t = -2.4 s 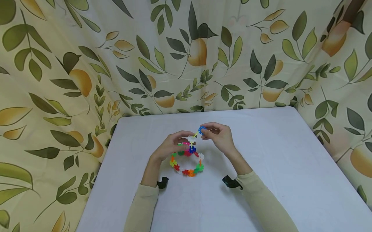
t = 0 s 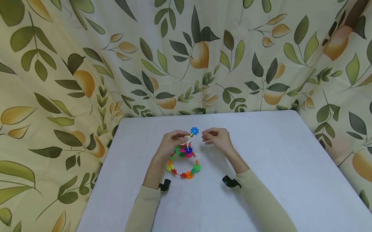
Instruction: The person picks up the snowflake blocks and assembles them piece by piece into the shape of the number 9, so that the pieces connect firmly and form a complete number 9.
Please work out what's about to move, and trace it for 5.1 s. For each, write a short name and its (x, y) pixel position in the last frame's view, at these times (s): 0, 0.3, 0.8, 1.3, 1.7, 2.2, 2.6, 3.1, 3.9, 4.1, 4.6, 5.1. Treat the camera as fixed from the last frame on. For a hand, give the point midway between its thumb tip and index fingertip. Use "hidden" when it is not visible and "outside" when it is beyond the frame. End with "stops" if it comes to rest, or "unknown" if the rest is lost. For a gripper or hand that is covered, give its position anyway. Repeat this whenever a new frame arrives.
pink snowflake block: hidden hidden hidden (196, 140) (199, 132) (200, 133) (200, 133) (200, 134) (198, 135) stops
right hand: (209, 133) (201, 138) (195, 146) (198, 143) (206, 133) (207, 134) (206, 134) (206, 135) (204, 135) stops

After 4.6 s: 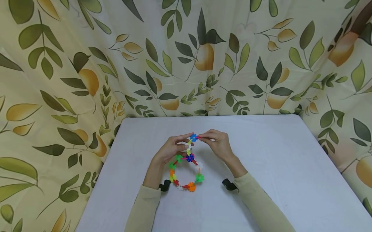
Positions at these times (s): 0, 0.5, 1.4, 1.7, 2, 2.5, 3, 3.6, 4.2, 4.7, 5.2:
light blue snowflake block: (194, 138) (193, 137) (187, 137) (185, 137) (186, 137) (185, 137) (187, 140) (187, 141) (187, 142) (186, 142) (184, 140)
pink snowflake block: (199, 137) (198, 137) (193, 137) (191, 136) (191, 137) (191, 136) (192, 138) (191, 139) (191, 140) (191, 140) (188, 139)
pink snowflake block: hidden hidden (190, 155) (193, 153) (196, 145) (198, 135) (196, 137) (196, 137) (196, 138) (195, 139) (192, 136)
left hand: (198, 140) (195, 139) (191, 138) (191, 136) (191, 137) (192, 136) (195, 137) (195, 137) (196, 139) (195, 139) (191, 137)
right hand: (206, 138) (205, 136) (196, 156) (199, 153) (203, 143) (207, 132) (205, 134) (204, 136) (203, 138) (202, 136) (201, 141)

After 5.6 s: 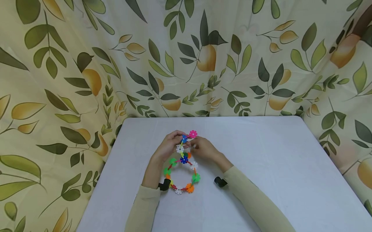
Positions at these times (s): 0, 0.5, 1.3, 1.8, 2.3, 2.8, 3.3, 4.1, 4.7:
multicolored snowflake block assembly: (183, 166) (183, 167) (182, 167) (184, 169) (191, 168) (191, 169) (191, 169) stops
light blue snowflake block: (184, 139) (182, 139) (181, 140) (183, 144) (185, 144) (184, 145) (185, 145) (185, 146) (180, 146)
white snowflake block: hidden (193, 150) (198, 136) (197, 135) (197, 135) (198, 134) (198, 135) (197, 136) (193, 137)
right hand: (196, 147) (199, 150) (205, 136) (206, 135) (206, 135) (207, 135) (207, 135) (204, 137) (202, 136)

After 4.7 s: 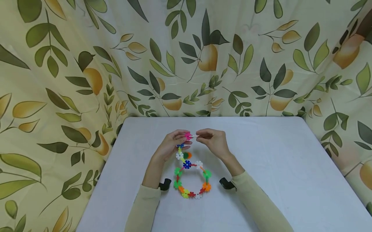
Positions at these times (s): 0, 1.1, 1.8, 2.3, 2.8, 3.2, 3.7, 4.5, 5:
light blue snowflake block: (181, 146) (177, 147) (177, 147) (178, 148) (179, 148) (179, 149) (178, 149) (176, 149) (173, 150)
pink snowflake block: (188, 136) (186, 138) (185, 138) (186, 138) (187, 138) (186, 138) (186, 139) (183, 139) (179, 141)
white snowflake block: (194, 137) (190, 138) (190, 138) (190, 139) (191, 140) (191, 140) (191, 140) (188, 141) (185, 141)
orange snowflake block: (189, 155) (191, 155) (198, 139) (197, 139) (197, 140) (197, 140) (196, 141) (194, 141) (190, 140)
right hand: (203, 136) (198, 153) (206, 137) (206, 137) (206, 139) (206, 139) (206, 140) (202, 138) (192, 153)

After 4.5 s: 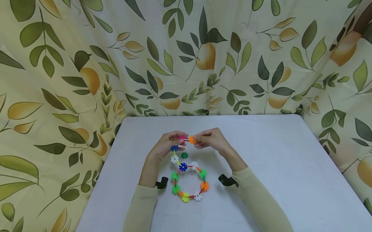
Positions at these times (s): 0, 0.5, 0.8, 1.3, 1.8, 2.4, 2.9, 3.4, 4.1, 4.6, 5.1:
pink snowflake block: (182, 138) (178, 140) (178, 142) (176, 140) (176, 139) hidden hidden hidden hidden (178, 145) (181, 141)
dark green snowflake block: (184, 155) (184, 155) (185, 155) (188, 148) (192, 142) (194, 140) (194, 139) (195, 140) (194, 141) (194, 140) (198, 143)
right hand: (201, 137) (191, 152) (192, 155) (196, 149) (200, 144) (201, 142) (201, 141) (201, 141) (200, 142) (201, 143) (201, 145)

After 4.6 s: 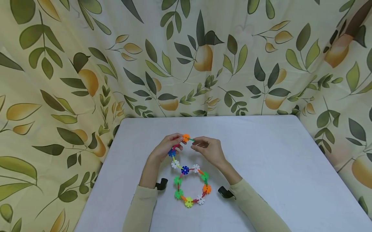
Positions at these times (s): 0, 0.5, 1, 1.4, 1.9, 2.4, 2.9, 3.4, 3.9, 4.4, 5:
multicolored snowflake block assembly: (188, 174) (187, 174) (189, 173) (189, 173) (191, 172) (191, 166) (193, 161) (197, 158) (194, 150) (198, 146) (201, 138)
light blue snowflake block: (172, 153) (173, 152) (176, 152) (179, 151) (182, 146) (187, 140) (192, 137) (199, 134) (207, 131) (213, 132) (221, 134)
pink snowflake block: hidden hidden hidden hidden (187, 144) (192, 138) (198, 136) (205, 133) (212, 132) (218, 134) (224, 138)
pink snowflake block: (176, 146) (179, 141) (184, 142) (188, 143) (192, 141) (197, 136) (203, 134) (210, 132) (217, 134) (223, 137) (227, 142)
white snowflake block: hidden (185, 142) (189, 142) (193, 144) (198, 142) hidden hidden hidden hidden hidden (227, 148)
orange snowflake block: (185, 138) (190, 140) (195, 141) (199, 143) (203, 142) (207, 139) (213, 137) (220, 137) (223, 144) (226, 149) (226, 154)
dark green snowflake block: (192, 140) (196, 143) hidden hidden hidden hidden hidden hidden (222, 150) (222, 154) (220, 157)
left hand: (191, 138) (192, 141) (192, 143) (194, 143) (195, 146) (196, 151) (196, 156) (192, 164) (189, 147) (185, 142) (183, 128)
right hand: (199, 144) (199, 145) (199, 143) (199, 145) (203, 143) (207, 138) (214, 136) (221, 134) (228, 136) (231, 136) (234, 141)

